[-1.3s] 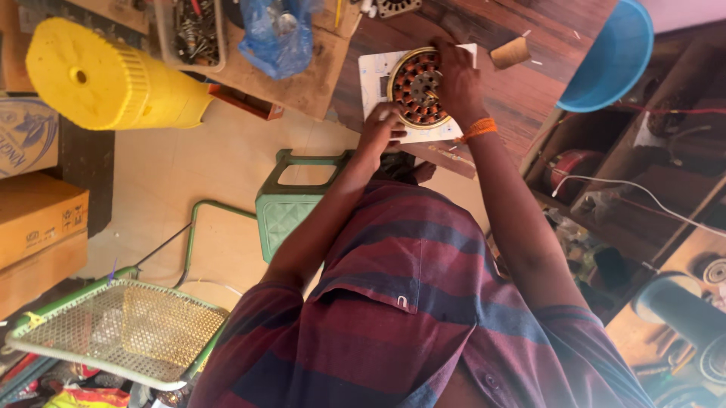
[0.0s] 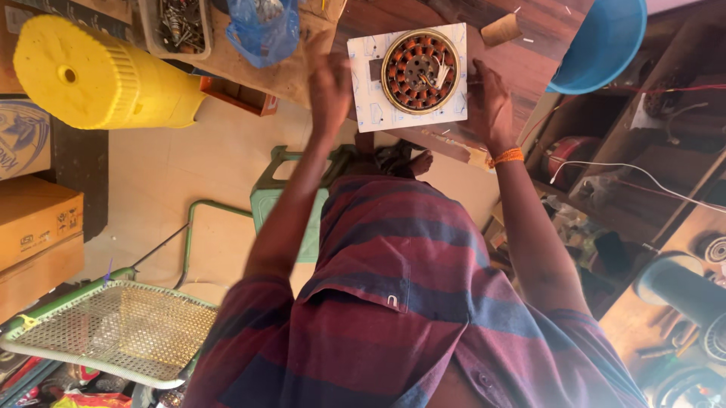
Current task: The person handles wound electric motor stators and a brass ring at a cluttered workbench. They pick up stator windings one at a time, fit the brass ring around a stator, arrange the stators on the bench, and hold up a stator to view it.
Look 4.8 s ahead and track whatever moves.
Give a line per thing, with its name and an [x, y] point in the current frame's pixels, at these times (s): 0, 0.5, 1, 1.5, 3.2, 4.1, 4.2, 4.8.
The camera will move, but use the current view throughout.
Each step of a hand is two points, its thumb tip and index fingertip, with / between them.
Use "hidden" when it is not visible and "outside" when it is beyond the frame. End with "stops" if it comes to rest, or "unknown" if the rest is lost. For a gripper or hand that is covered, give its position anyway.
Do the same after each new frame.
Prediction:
brass ring: [420, 71] [418, 71] [494, 67] [492, 165] [546, 223] [556, 229] [551, 232] [498, 220]
dark copper-wound stator: [420, 71] [419, 71] [423, 68] [429, 63] [536, 28] stops
left hand: [356, 65]/[333, 40] [399, 120]/[404, 40] [425, 86]/outside [426, 108]/[448, 27] [564, 215]/[562, 212] [577, 216]/[578, 217] [571, 218]/[573, 219] [512, 202]/[517, 204]
right hand: [464, 88]/[474, 47] [419, 121]/[447, 43] [474, 135]/[497, 109] [468, 194]/[485, 195] [635, 394]/outside outside outside/[630, 391] [603, 391]/[616, 349]

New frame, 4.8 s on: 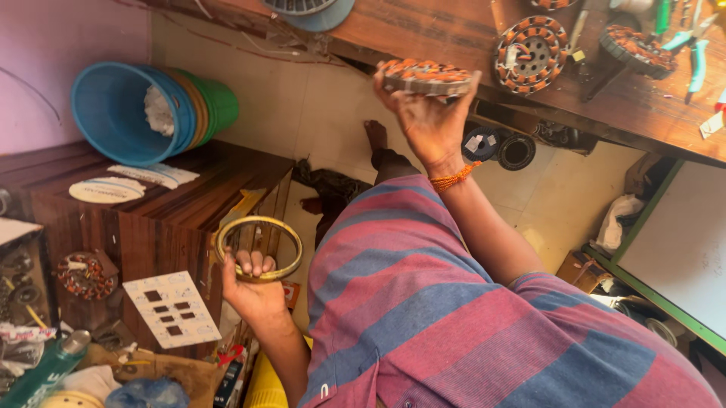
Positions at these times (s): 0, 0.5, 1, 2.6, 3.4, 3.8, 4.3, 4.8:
brass ring: [259, 248] [256, 237] [264, 237] [260, 253] [264, 231] [258, 245] [267, 248] [275, 278]
orange-wound stator: [425, 78] [431, 15] [424, 15] [424, 15] hidden hidden hidden hidden
orange-wound stator: [551, 2] [551, 2] hidden [432, 11] [436, 3] stops
small orange-wound stator: [531, 54] [531, 54] [531, 54] [531, 54] [520, 65] [523, 18] [481, 47] [481, 47]
left hand: [227, 258]/[229, 249] [224, 244]/[228, 239] [232, 241]/[237, 242] [228, 264]/[232, 260] [234, 241]/[235, 238] [230, 251]/[230, 250] [239, 262]/[240, 258] [251, 284]/[256, 287]
right hand: [484, 69]/[414, 57] [404, 60]/outside unknown

